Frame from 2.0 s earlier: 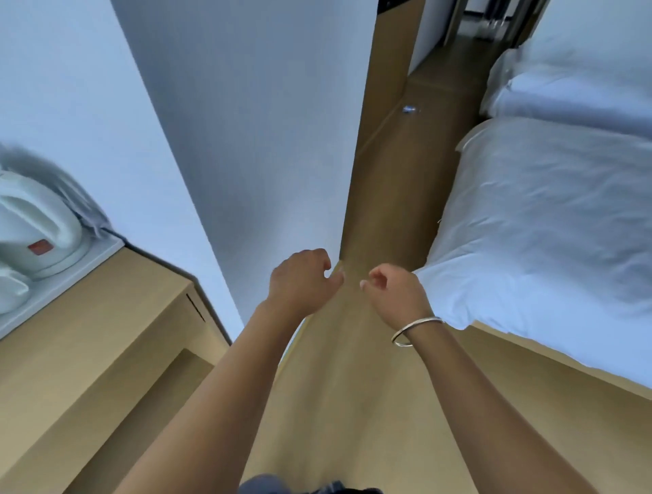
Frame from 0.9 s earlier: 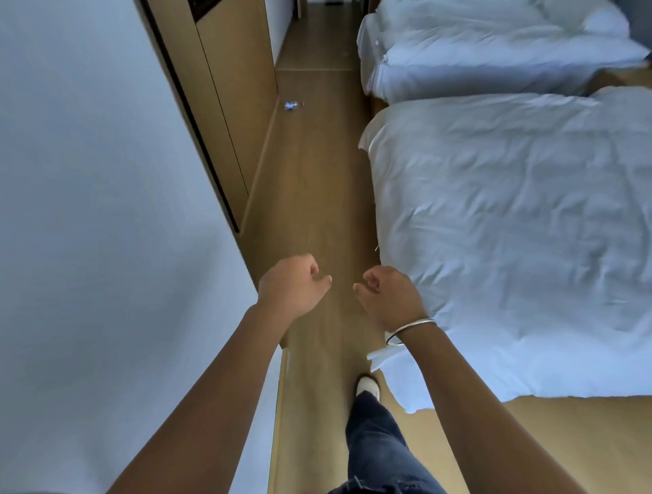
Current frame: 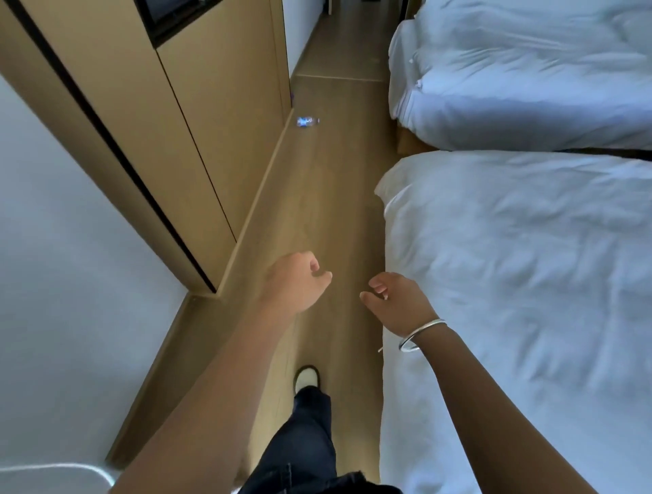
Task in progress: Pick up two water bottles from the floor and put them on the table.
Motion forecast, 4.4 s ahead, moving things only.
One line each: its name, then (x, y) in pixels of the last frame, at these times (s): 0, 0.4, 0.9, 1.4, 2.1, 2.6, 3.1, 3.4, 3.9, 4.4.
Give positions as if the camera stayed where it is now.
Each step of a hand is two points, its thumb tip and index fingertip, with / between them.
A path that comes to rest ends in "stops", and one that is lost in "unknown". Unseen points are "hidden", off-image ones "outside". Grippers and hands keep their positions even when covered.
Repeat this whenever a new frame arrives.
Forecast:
left hand: (328, 267)/(316, 266) (310, 162)/(303, 166) (337, 115)/(331, 117) (354, 81)/(348, 84) (343, 37)/(339, 41) (349, 24)/(345, 27) (340, 17)/(337, 20) (333, 4)/(331, 8) (329, 4)/(327, 8) (320, 10)/(317, 14)
right hand: (363, 290)/(373, 287) (344, 185)/(350, 187) (360, 126)/(363, 129) (374, 82)/(376, 85) (357, 36)/(360, 40) (365, 23)/(366, 26) (353, 11)/(354, 15) (344, 1)/(344, 4) outside/(339, 2) (325, 0)/(323, 4)

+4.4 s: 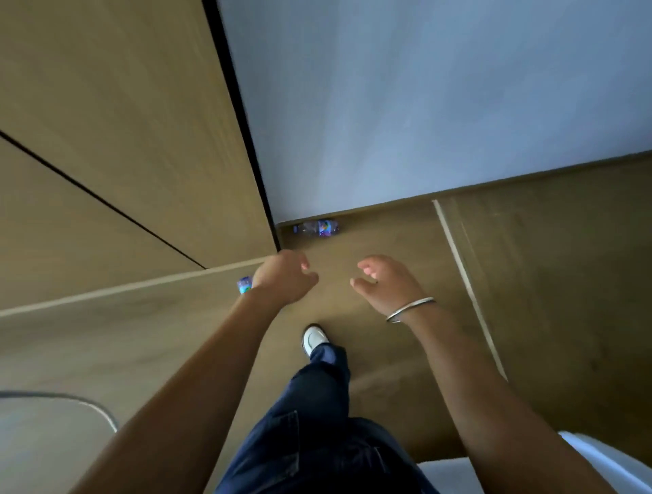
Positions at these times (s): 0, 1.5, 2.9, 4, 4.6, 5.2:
clear water bottle with purple cap: (246, 286) (246, 286) (253, 298) (278, 282) (267, 287) (117, 418)
clear water bottle with purple cap: (318, 228) (316, 227) (295, 268) (295, 267) (287, 272) (145, 362)
left hand: (312, 272)/(307, 265) (299, 254)/(296, 252) (256, 303)/(262, 296) (285, 277)/(271, 277) (276, 283)/(260, 280) (137, 389)/(96, 401)
right hand: (354, 277)/(357, 265) (310, 241)/(308, 224) (295, 277)/(292, 260) (295, 276)/(290, 261) (287, 284)/(280, 267) (141, 387)/(125, 355)

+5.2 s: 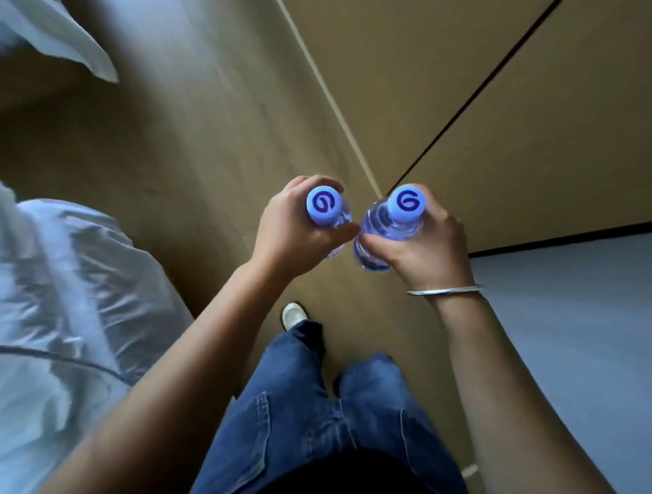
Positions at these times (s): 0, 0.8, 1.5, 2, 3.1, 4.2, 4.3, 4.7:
clear water bottle with purple cap: (330, 219) outside outside outside outside outside outside outside
clear water bottle with purple cap: (387, 229) outside outside outside outside outside outside outside
left hand: (357, 228)/(341, 196) outside outside outside outside outside outside outside
right hand: (360, 230)/(387, 208) outside outside outside outside outside outside outside

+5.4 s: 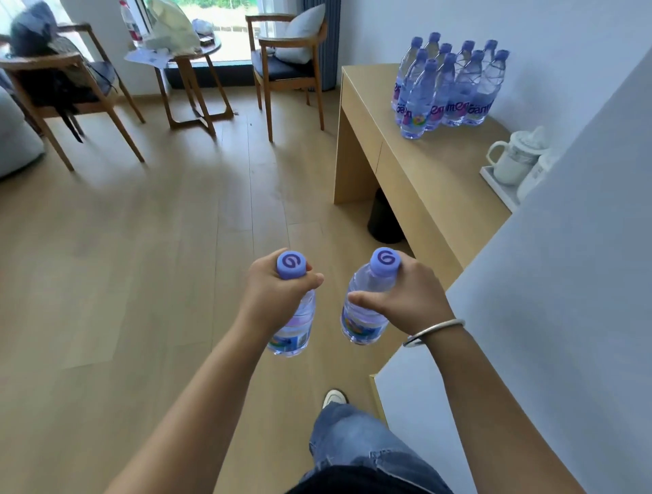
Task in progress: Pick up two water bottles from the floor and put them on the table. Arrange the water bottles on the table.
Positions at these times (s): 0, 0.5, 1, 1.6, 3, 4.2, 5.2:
clear water bottle with purple cap: (292, 311) (300, 161) (300, 80) (348, 39) (383, 41) outside (411, 5)
clear water bottle with purple cap: (369, 298) (358, 163) (353, 94) (380, 53) (408, 71) stops
left hand: (319, 275)/(305, 276) (319, 136)/(309, 137) (320, 64)/(313, 60) (363, 30)/(358, 24) (393, 36)/(395, 37) outside outside
right hand: (343, 291)/(369, 272) (342, 151)/(355, 143) (341, 77)/(358, 79) (373, 40)/(384, 35) (374, 58)/(388, 55) outside (391, 17)/(409, 19)

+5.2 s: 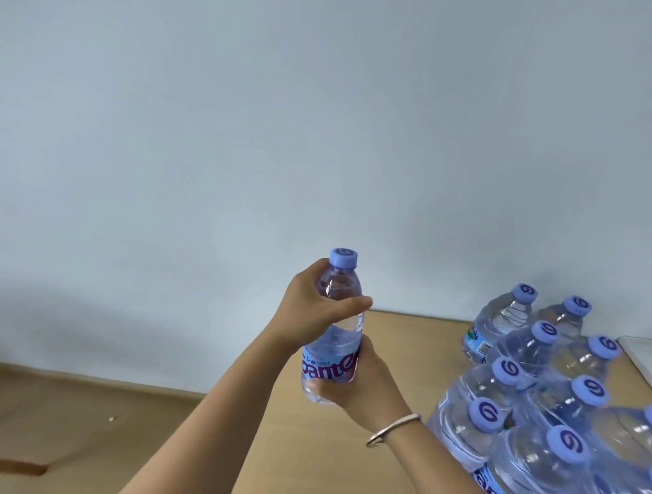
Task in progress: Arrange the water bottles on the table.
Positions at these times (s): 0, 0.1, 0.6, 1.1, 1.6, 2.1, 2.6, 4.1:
clear water bottle with purple cap: (334, 328) (326, 319) (298, 278) (298, 274) stops
clear water bottle with purple cap: (467, 438) (467, 438) (467, 438) (467, 438) (467, 438) (467, 438) (461, 433) (332, 323)
left hand: (367, 301)/(354, 280) (357, 296)/(346, 275) (319, 275)/(310, 262) (315, 281)/(308, 259) (317, 287)/(304, 252) (344, 365)/(340, 339) (473, 470)/(475, 403) (347, 315)/(341, 273)
right hand: (309, 382)/(332, 341) (303, 366)/(327, 334) (284, 324)/(297, 305) (288, 311)/(300, 292) (291, 310)/(307, 301) (333, 408)/(341, 383) (405, 478)/(413, 477) (307, 382)/(327, 340)

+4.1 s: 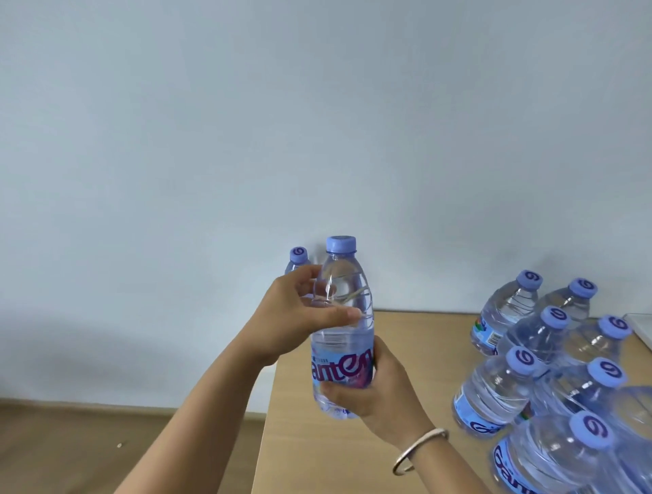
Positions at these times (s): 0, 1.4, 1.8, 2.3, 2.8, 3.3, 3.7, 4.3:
clear water bottle with purple cap: (342, 328) (287, 309) stops
clear water bottle with purple cap: (493, 392) (493, 392) (493, 392) (493, 392) (479, 387) (398, 317) (368, 314) (318, 333)
left hand: (357, 319)/(346, 276) (299, 325)/(287, 288) (307, 343)/(270, 316) (478, 415)/(467, 344) (500, 394)/(495, 356) (401, 293)/(405, 269) (379, 303)/(363, 281) (324, 345)/(317, 291)
right hand: (321, 391)/(337, 346) (280, 352)/(292, 324) (297, 357)/(314, 331) (419, 439)/(418, 423) (442, 449)/(452, 440) (386, 402)/(403, 348) (342, 386)/(380, 339) (309, 388)/(325, 351)

